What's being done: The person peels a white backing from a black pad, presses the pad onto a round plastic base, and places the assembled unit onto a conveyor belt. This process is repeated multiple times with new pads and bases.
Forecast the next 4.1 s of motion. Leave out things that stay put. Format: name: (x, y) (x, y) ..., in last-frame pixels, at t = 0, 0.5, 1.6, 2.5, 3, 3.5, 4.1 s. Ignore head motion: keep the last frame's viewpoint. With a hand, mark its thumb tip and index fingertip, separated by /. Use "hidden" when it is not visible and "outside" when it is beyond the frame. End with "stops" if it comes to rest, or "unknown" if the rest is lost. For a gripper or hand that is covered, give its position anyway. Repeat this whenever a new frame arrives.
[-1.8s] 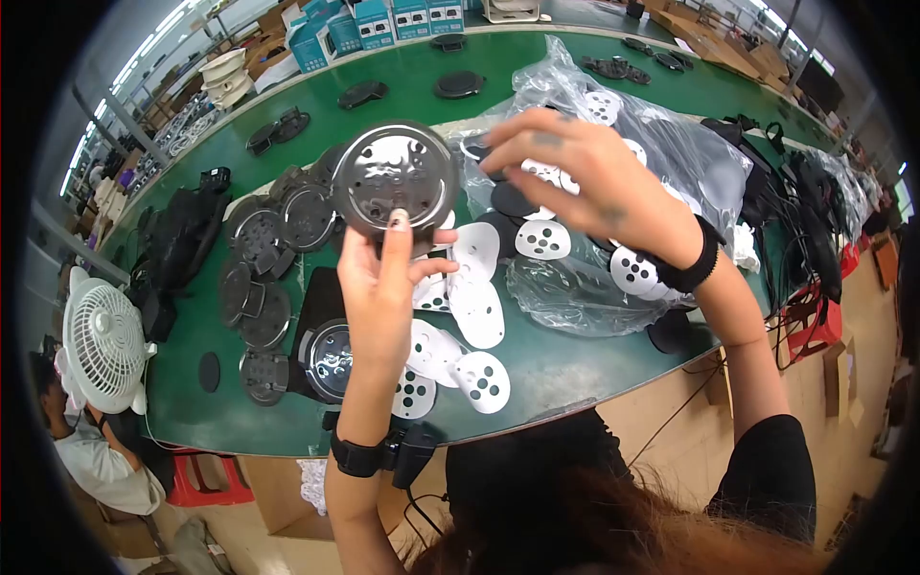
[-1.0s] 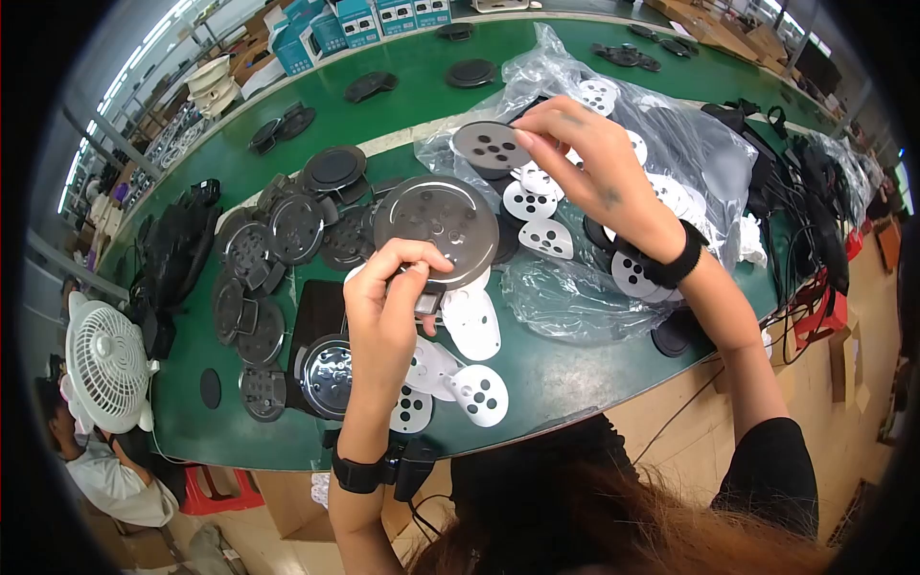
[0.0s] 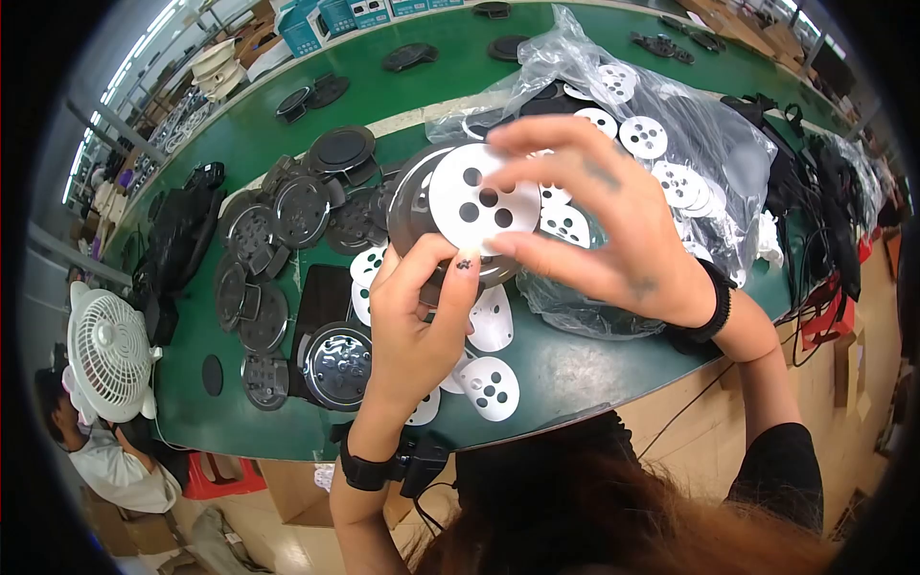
round smoky plastic base: (428, 213) (410, 175) (450, 188) (453, 188) (435, 192) (440, 183) (446, 191)
round black pad: (486, 198) (458, 236) (443, 252) (438, 253) (433, 259) (442, 249) (455, 234)
white backing paper with holes: (486, 198) (455, 236) (440, 252) (435, 253) (432, 260) (440, 249) (451, 231)
left hand: (473, 260)/(475, 267) (407, 238)/(423, 236) (465, 256)/(457, 233) (458, 253)/(459, 236) (464, 260)/(443, 232) (476, 262)/(413, 217) (459, 255)/(459, 258)
right hand: (520, 229)/(500, 173) (535, 253)/(503, 242) (517, 262)/(486, 264) (509, 261)/(484, 269) (504, 257)/(489, 273) (506, 266)/(511, 271) (513, 258)/(524, 259)

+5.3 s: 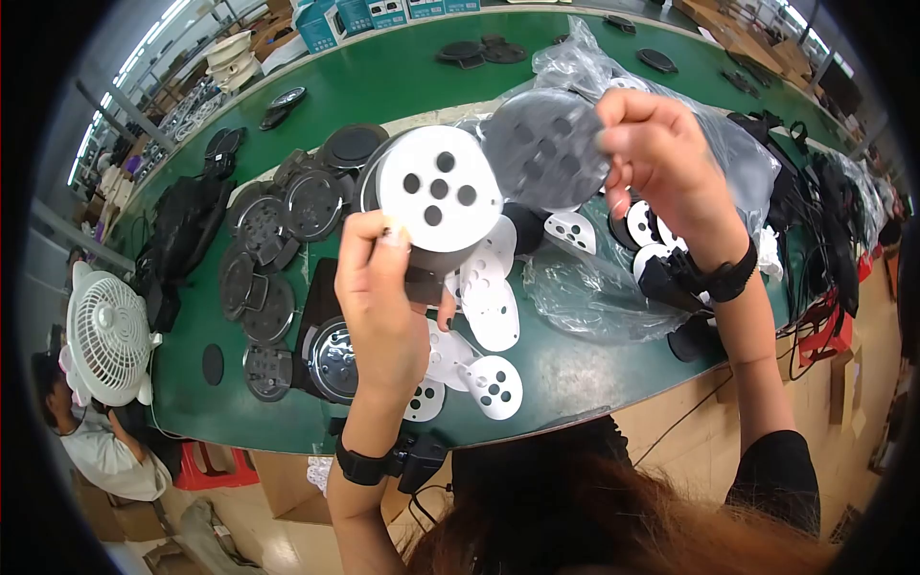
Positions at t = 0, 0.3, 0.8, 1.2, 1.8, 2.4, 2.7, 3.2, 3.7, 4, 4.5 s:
round smoky plastic base: (395, 194) (417, 186) (469, 210) (454, 222) (484, 231) (498, 299) (494, 268) (506, 304) (502, 276) (501, 294) (484, 235)
round black pad: (546, 149) (557, 89) (522, 148) (515, 182) (529, 144) (527, 241) (546, 146) (521, 241) (518, 198) (532, 205) (567, 152)
white backing paper with holes: (438, 188) (491, 239) hidden hidden hidden hidden hidden hidden hidden hidden hidden
left hand: (390, 228)/(406, 229) (441, 239)/(426, 227) (456, 261)/(402, 194) (461, 271)/(371, 180) (469, 271)/(416, 170) (437, 282)/(460, 178) (430, 269)/(444, 171) (470, 256)/(493, 241) (491, 254)/(500, 237) (493, 270)/(496, 250) (444, 238)/(445, 189)
right hand: (608, 134)/(597, 147) (630, 97)/(604, 99) (590, 162)/(594, 138) (579, 195)/(583, 179) (611, 139)/(584, 128) (588, 245)/(590, 226) (586, 214)/(586, 174) (554, 228)/(548, 205) (528, 283)/(540, 137) (527, 266)/(533, 142) (592, 153)/(552, 105)

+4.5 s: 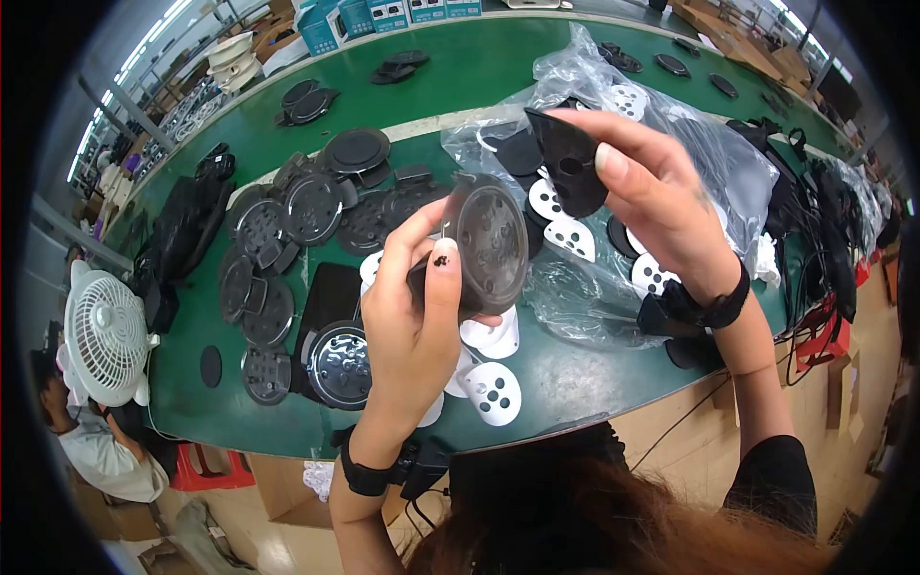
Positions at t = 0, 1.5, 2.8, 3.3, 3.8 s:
round smoky plastic base: (486, 244) (491, 272) (484, 241) (500, 249) (504, 251)
round black pad: (569, 162) (589, 206) (546, 209) (542, 221) (538, 222)
left hand: (447, 247)/(447, 197) (457, 256)/(466, 230) (446, 263)/(438, 203) (478, 290)/(428, 203) (490, 297)/(438, 215)
right hand: (595, 164)/(555, 115) (667, 246)/(523, 155) (561, 178)/(539, 174) (556, 201)/(553, 194) (553, 203)/(555, 197)

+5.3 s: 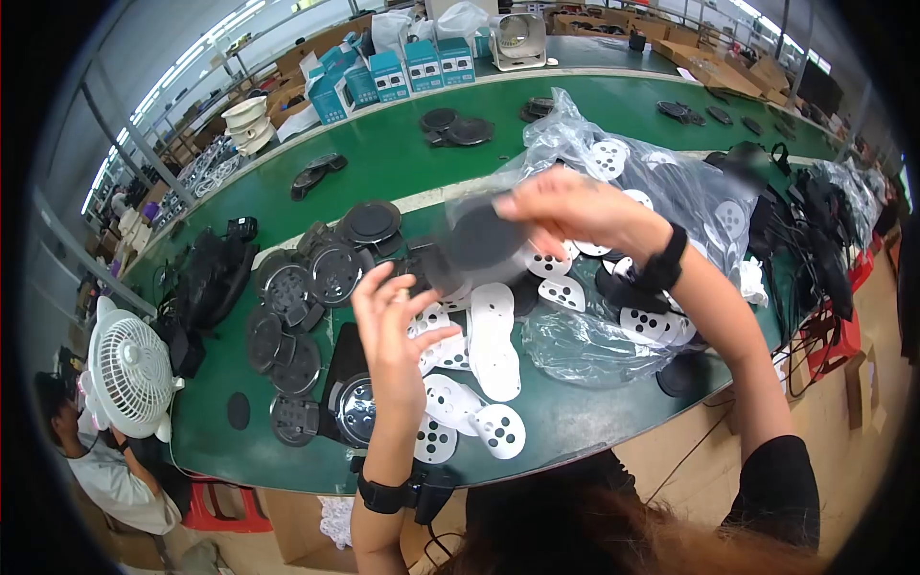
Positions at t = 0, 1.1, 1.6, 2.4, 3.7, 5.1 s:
round smoky plastic base: (482, 237) (408, 121) hidden hidden hidden hidden
round black pad: (486, 234) (408, 120) hidden hidden hidden hidden
round smoky plastic base: hidden (467, 114) (453, 179) (439, 276) (428, 269) (429, 266)
round black pad: (520, 295) (520, 295) (520, 295) (519, 291) (473, 282) (485, 282)
white backing paper with holes: hidden hidden hidden hidden (473, 282) (509, 242)
left hand: (397, 293)/(388, 264) (436, 304)/(427, 275) (457, 306)/(399, 255) (430, 306)/(379, 272) (462, 321)/(465, 323) (460, 320)/(455, 323)
right hand: (508, 205)/(520, 240) (495, 108)/(486, 97) (490, 152)/(472, 140) (524, 299)/(515, 264) (518, 314)/(502, 301) (548, 232)/(541, 222)

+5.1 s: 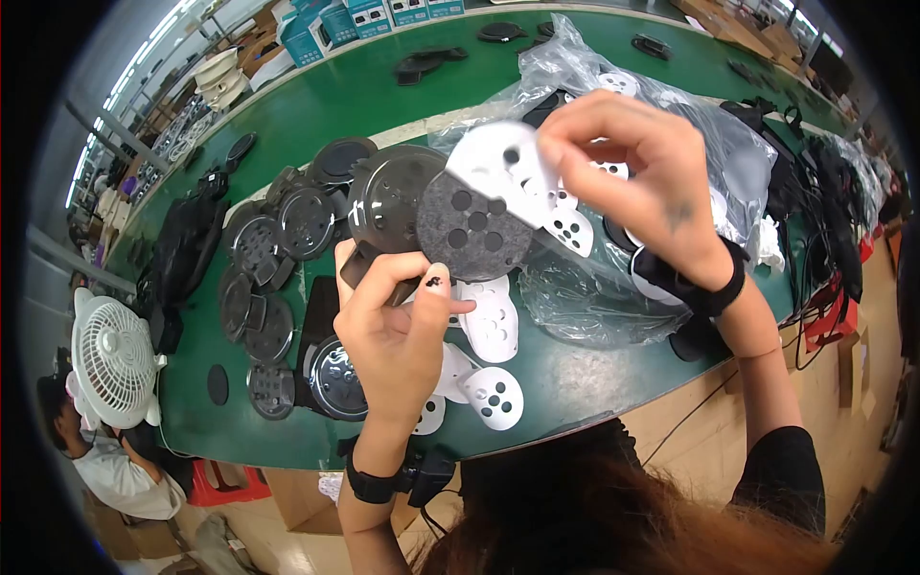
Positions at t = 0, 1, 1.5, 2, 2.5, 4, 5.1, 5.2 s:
round smoky plastic base: (401, 204) (530, 243) (451, 229) (442, 241) (433, 245) (426, 272) (446, 219) (451, 226)
round black pad: (474, 223) (487, 204) (532, 170) (516, 190) (521, 176) (483, 240) (455, 219) (461, 224)
left hand: (442, 272)/(437, 276) (460, 266)/(487, 255) (360, 258)/(417, 234) (380, 281)/(344, 231) (389, 286)/(354, 236) (464, 290)/(391, 238) (432, 276)/(363, 194) (422, 261)/(379, 193)
right hand: (560, 158)/(550, 144) (497, 272)/(487, 116) (552, 227)/(508, 79) (553, 193)/(489, 128) (543, 135)/(508, 142) (513, 206)/(524, 194) (519, 182)/(517, 130) (518, 191)/(514, 172)

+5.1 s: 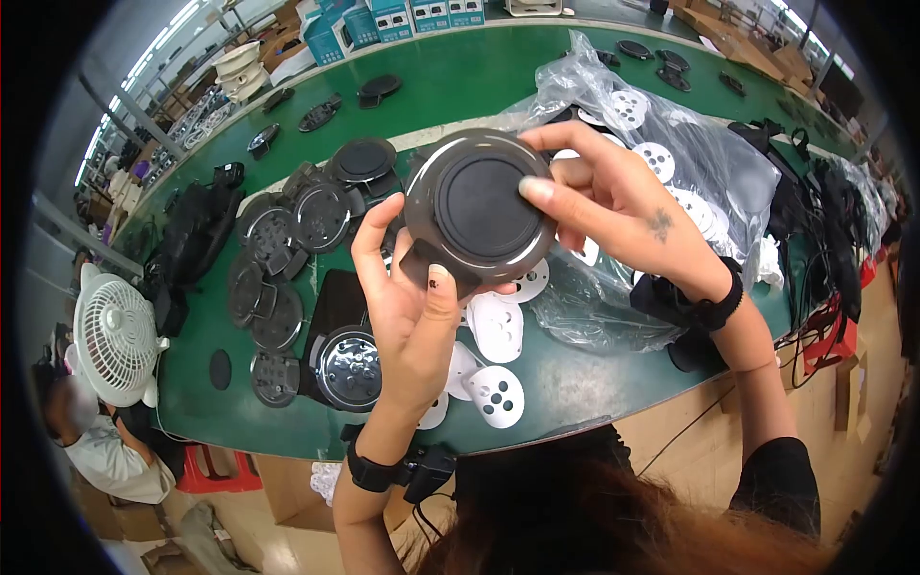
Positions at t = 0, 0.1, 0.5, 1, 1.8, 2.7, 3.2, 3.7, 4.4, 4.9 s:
round smoky plastic base: (482, 206) (482, 214) (500, 213) (538, 35) stops
round black pad: (487, 207) (490, 214) (500, 209) (538, 33) stops
round black pad: hidden hidden hidden (528, 160) (524, 149) (467, 207) (471, 210) (464, 212) (521, 236) (514, 239)
white backing paper with holes: hidden hidden hidden hidden (523, 150) (468, 204) (472, 207) (512, 160) hidden hidden
pile of white backing papers: (494, 319) (494, 319) (494, 319) (481, 273) (440, 283) (417, 279) stops
left hand: (452, 267)/(390, 188) (441, 254)/(404, 189) (450, 238)/(417, 210) (541, 339)/(552, 285) (504, 290)/(482, 238) (461, 261)/(485, 237) (470, 264)/(485, 255) (419, 250)/(442, 231) (469, 255)/(502, 236) (470, 247)/(505, 235)
right hand: (535, 187)/(535, 140) (533, 196)/(530, 178) (520, 181)/(546, 210) (567, 169)/(566, 156) (532, 141)/(533, 137) (500, 261)/(505, 235) (506, 270)/(495, 251) (558, 140)/(553, 140) (588, 229)/(469, 221) (565, 242)/(476, 212)

